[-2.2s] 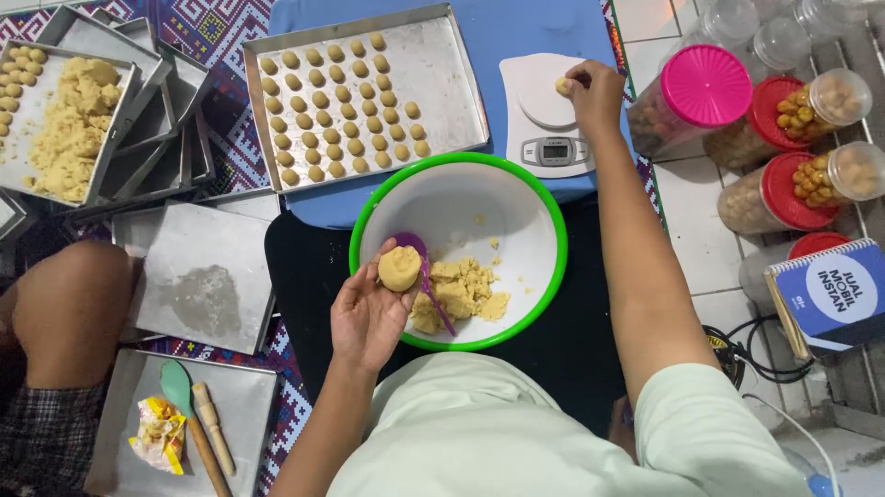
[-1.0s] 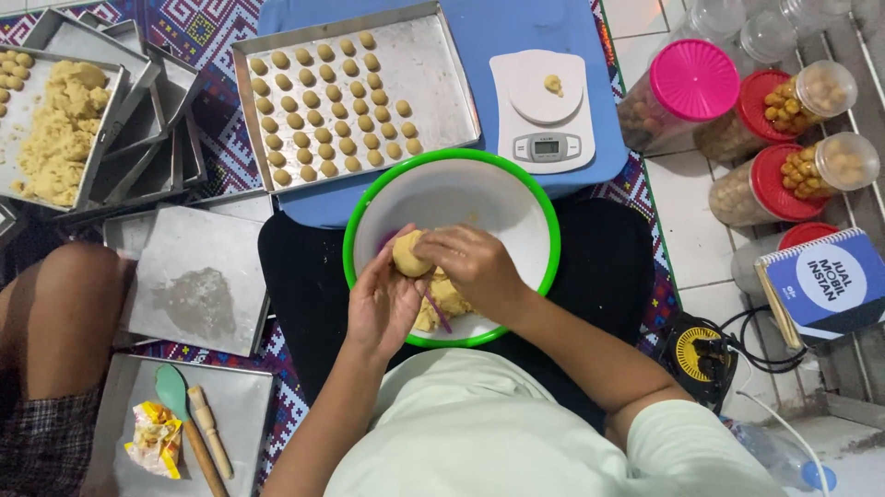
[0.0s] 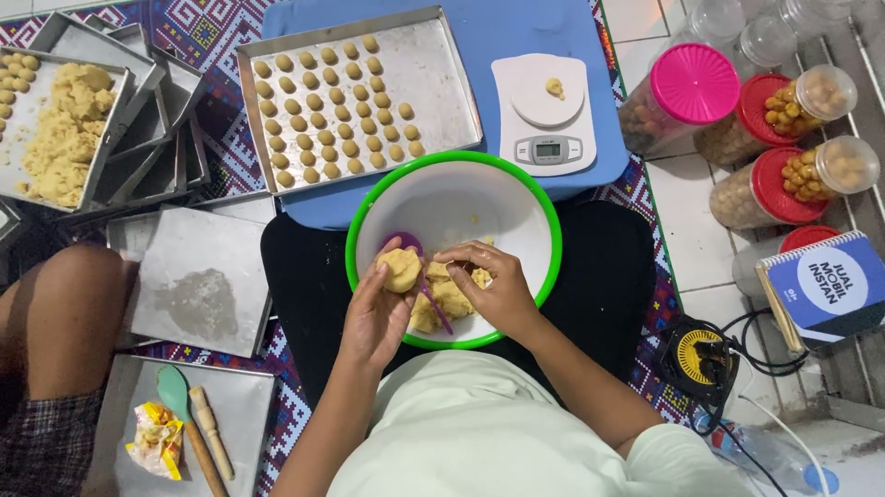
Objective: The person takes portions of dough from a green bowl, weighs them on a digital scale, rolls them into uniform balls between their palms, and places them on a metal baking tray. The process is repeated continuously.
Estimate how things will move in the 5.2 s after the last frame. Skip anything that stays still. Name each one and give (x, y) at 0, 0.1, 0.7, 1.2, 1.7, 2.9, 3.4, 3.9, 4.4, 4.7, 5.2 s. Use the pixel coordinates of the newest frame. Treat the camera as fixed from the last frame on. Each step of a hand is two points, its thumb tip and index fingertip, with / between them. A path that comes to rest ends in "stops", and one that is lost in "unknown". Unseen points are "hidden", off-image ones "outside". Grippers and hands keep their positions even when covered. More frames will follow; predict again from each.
large lump of yellow dough: (400, 269) (398, 270) (398, 271) (401, 270) (399, 269) (395, 272) (395, 273) (405, 277) (402, 274) (399, 268) (430, 274)
left hand: (387, 267)/(398, 240) (388, 266)/(398, 241) (383, 269)/(397, 243) (389, 274)/(400, 243) (386, 269)/(399, 243) (381, 272)/(396, 246) (376, 272)/(396, 247) (392, 274)/(408, 249) (389, 275)/(400, 251) (383, 270)/(396, 251) (436, 283)/(431, 253)
right hand: (450, 264)/(435, 258) (449, 266)/(433, 259) (476, 243)/(467, 234) (566, 114)/(564, 98) (567, 95)/(566, 66) (548, 89)/(546, 82) (542, 84)/(549, 71) (421, 282)/(411, 277) (420, 293)/(402, 282) (419, 291)/(395, 272) (552, 83)/(545, 57)

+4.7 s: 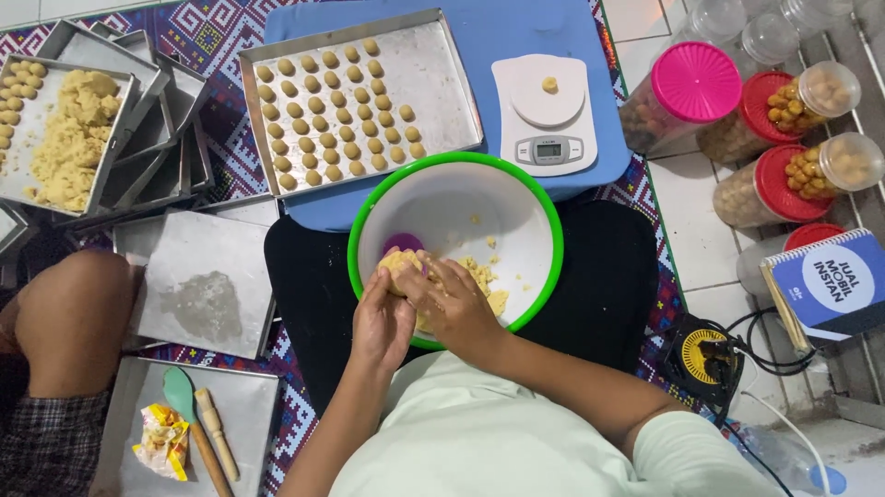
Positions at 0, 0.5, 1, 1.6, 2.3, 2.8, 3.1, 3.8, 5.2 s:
large lump of yellow dough: (400, 268) (432, 273) hidden hidden (495, 267) stops
small dough ball: (550, 86) (550, 86) (499, 155) (436, 240) (408, 289) (406, 298) hidden hidden hidden
left hand: (384, 270)/(397, 251) (437, 282)/(432, 253) (443, 322)/(467, 263) (403, 220)/(439, 199) (381, 231)/(426, 198) (382, 236)/(424, 202) (378, 238)/(425, 203) (397, 232)/(450, 217) (373, 280)/(404, 210)
right hand: (420, 290)/(395, 271) (552, 83)/(544, 57) (550, 87)/(543, 80) (438, 245)/(439, 218) (414, 289)/(395, 278) (410, 300)/(400, 290) (405, 303)/(397, 290) (374, 355)/(340, 275) (375, 347)/(346, 252)

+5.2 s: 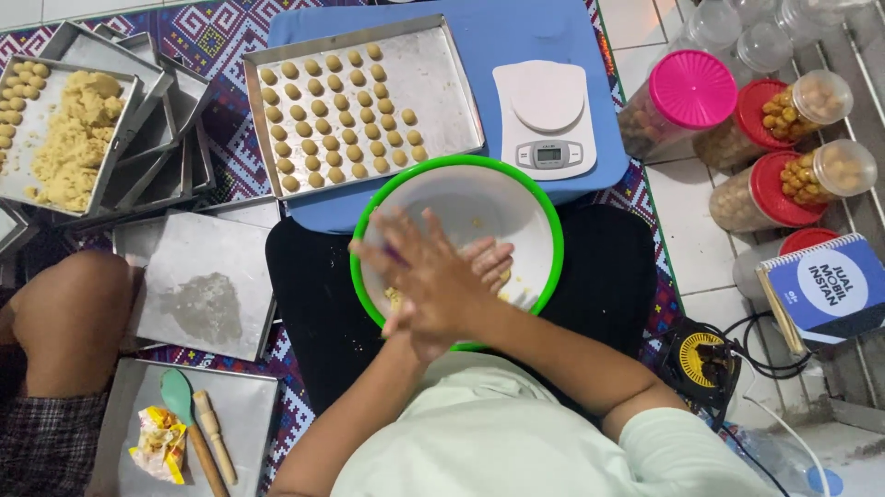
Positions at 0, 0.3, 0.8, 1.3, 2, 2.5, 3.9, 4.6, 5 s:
small dough ball: hidden hidden hidden hidden hidden (424, 300) (409, 75) (400, 86) (400, 86)
left hand: (377, 276)/(408, 206) (413, 236)/(476, 224) (423, 259)/(483, 232) (437, 246)/(500, 242) (413, 241)/(471, 233) (404, 240)/(457, 224) (391, 240)/(423, 212) (389, 240)/(420, 215) (377, 244)/(396, 218)
right hand: (380, 342)/(351, 247) (392, 348)/(362, 261) (379, 347)/(352, 247) (366, 384)/(320, 291) (382, 361)/(347, 268) (420, 296)/(407, 275) (408, 80)/(402, 68) (418, 86)/(397, 76) (446, 213)/(440, 204)

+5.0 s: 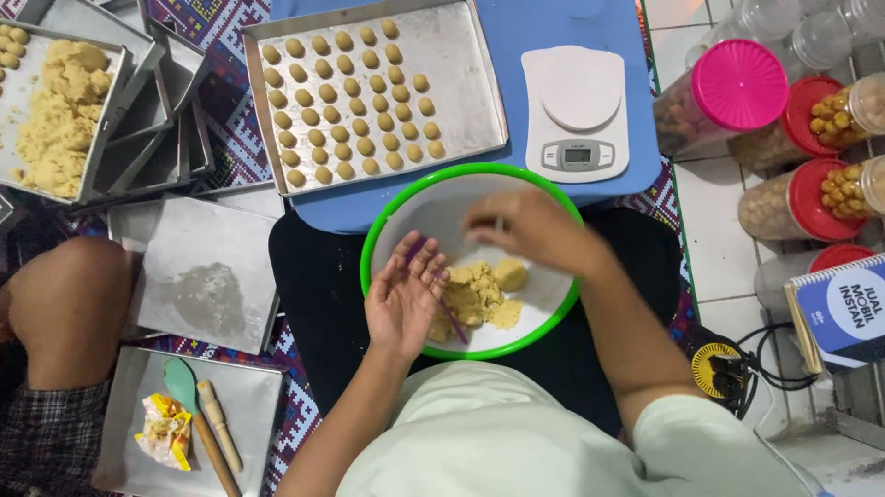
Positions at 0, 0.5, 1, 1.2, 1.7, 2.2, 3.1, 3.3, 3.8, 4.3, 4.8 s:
large lump of yellow dough: (509, 273) (507, 273) (505, 273) (504, 273) (459, 287) (461, 288) (445, 276) (441, 256) (455, 253) stops
small dough piece: hidden hidden hidden hidden hidden hidden (489, 261) (461, 306) hidden hidden hidden
left hand: (393, 263)/(414, 234) (411, 274)/(431, 251) (421, 291)/(441, 267) (438, 292)/(449, 267) (459, 294)/(460, 262) (462, 294)/(463, 260) (426, 281)/(442, 252) (403, 268)/(425, 246) (399, 264)/(442, 243) stops
right hand: (471, 238)/(464, 227) (507, 277)/(496, 253) (512, 291)/(503, 266) (500, 281)/(502, 259) (469, 303)/(467, 268) (476, 289)/(474, 270) (493, 276)/(486, 244) (456, 331)/(455, 284) (434, 340)/(421, 330) (437, 343)/(424, 331) (433, 340)/(421, 348)

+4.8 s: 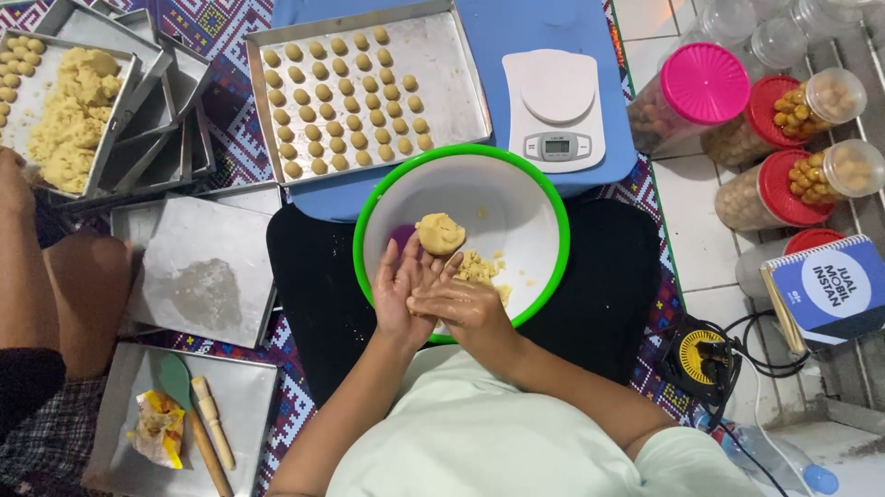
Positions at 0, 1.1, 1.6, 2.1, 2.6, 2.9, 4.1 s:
large lump of yellow dough: (440, 233) (434, 234) (435, 235) (437, 245) (442, 262) stops
left hand: (388, 245)/(426, 227) (381, 245)/(425, 224) (380, 245)/(422, 224) (428, 252)/(431, 221) (444, 268)/(435, 224) (440, 263)/(441, 233) (432, 262)/(437, 237)
right hand: (418, 306)/(407, 312) (417, 316)/(399, 310) (409, 315)/(397, 305) (478, 234)/(476, 215) (446, 262)/(432, 249) (444, 264)/(437, 257) (468, 246)/(463, 234)

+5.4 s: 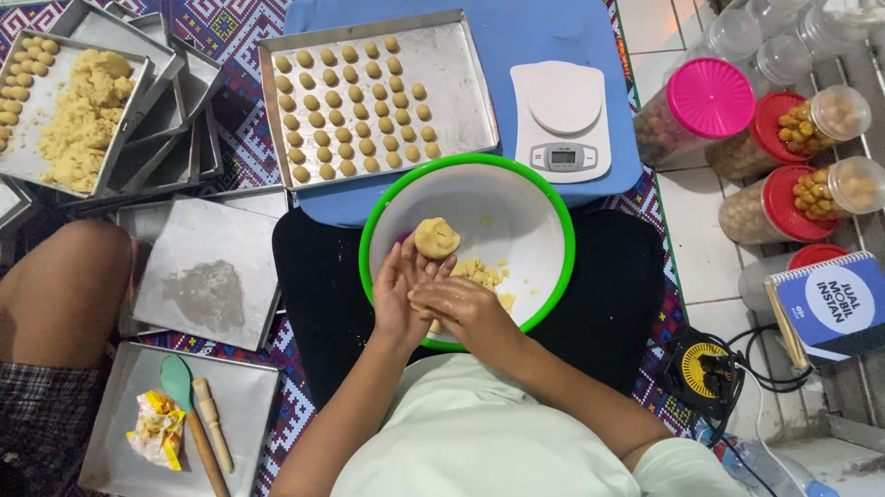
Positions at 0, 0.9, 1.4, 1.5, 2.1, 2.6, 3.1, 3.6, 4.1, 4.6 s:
large lump of yellow dough: (436, 239) (428, 241) (429, 244) (429, 244) (430, 244) (430, 243) (424, 249) (425, 248) (449, 265) (452, 274)
left hand: (395, 245)/(425, 224) (389, 251)/(416, 231) (391, 253)/(416, 232) (391, 254)/(415, 231) (392, 253)/(417, 231) (393, 255)/(416, 232) (396, 259)/(410, 248) (407, 257)/(416, 238) (446, 268)/(441, 239) (454, 278)/(451, 255)
right hand: (415, 313)/(408, 297) (413, 315)/(408, 306) (412, 316)/(407, 308) (412, 316)/(407, 308) (410, 316)/(407, 309) (412, 314)/(407, 307) (573, 92)/(575, 78) (590, 94)/(590, 72) (454, 281)/(447, 240) (456, 277)/(452, 254)

